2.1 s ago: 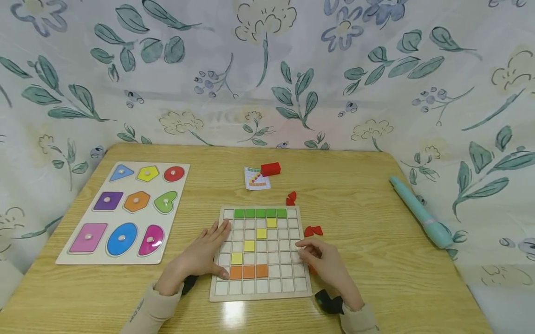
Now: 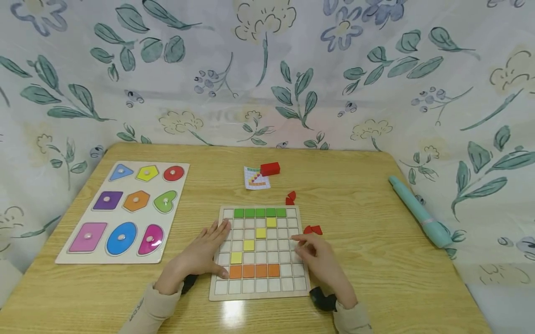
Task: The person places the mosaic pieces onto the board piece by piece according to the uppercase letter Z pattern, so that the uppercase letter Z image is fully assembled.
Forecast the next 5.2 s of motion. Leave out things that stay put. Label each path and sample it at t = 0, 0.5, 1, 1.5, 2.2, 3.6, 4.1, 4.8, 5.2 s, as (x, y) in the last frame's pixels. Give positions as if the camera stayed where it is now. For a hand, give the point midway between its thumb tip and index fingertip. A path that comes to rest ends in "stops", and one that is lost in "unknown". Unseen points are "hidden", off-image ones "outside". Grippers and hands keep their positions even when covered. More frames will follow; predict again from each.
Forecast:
orange square tile: (325, 250) (325, 250) (301, 256) (285, 270) stops
red quarter-circle tile: (289, 201) (289, 201) (289, 201) (289, 201) (288, 202) (282, 222) stops
right hand: (288, 247) (319, 251) (297, 256) (275, 268) (286, 205) (278, 220) (282, 208) (289, 196) (291, 197)

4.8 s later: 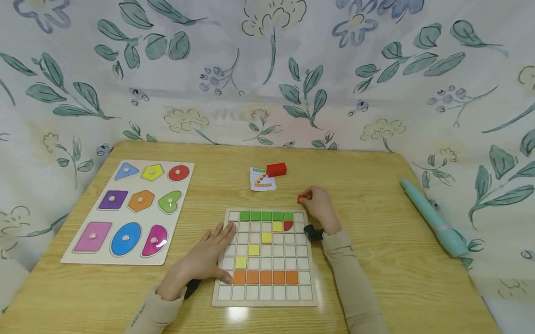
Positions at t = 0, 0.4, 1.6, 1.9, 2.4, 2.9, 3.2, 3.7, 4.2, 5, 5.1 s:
red quarter-circle tile: (301, 199) (305, 199) (291, 215) (288, 218) (279, 239) stops
red quarter-circle tile: (325, 234) (325, 234) (325, 234) (325, 234) (325, 234) (325, 234) (324, 234) (323, 234) (321, 227) (266, 248) (266, 247)
right hand: (296, 198) (298, 199) (282, 217) (280, 220) (274, 237) (269, 237) (281, 232) (318, 234) (315, 227) (262, 247) (262, 247)

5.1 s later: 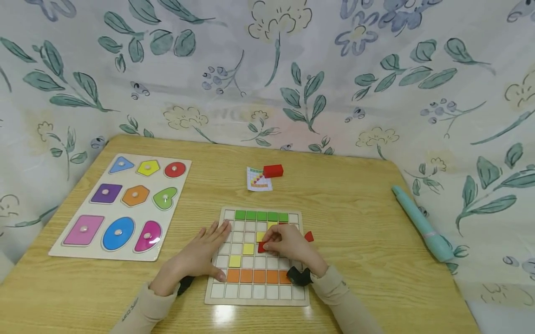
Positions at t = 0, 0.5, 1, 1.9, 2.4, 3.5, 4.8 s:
red quarter-circle tile: (309, 237) (309, 237) (309, 237) (310, 237) (308, 237) (305, 225) (250, 260)
right hand: (258, 246) (254, 249) (254, 251) (309, 237) (302, 234) (299, 228) (243, 263)

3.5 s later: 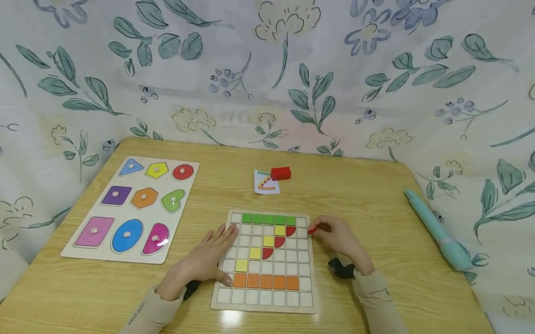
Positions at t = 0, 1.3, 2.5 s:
red quarter-circle tile: (313, 230) (256, 265) (254, 257)
right hand: (307, 232) (249, 267) (248, 259)

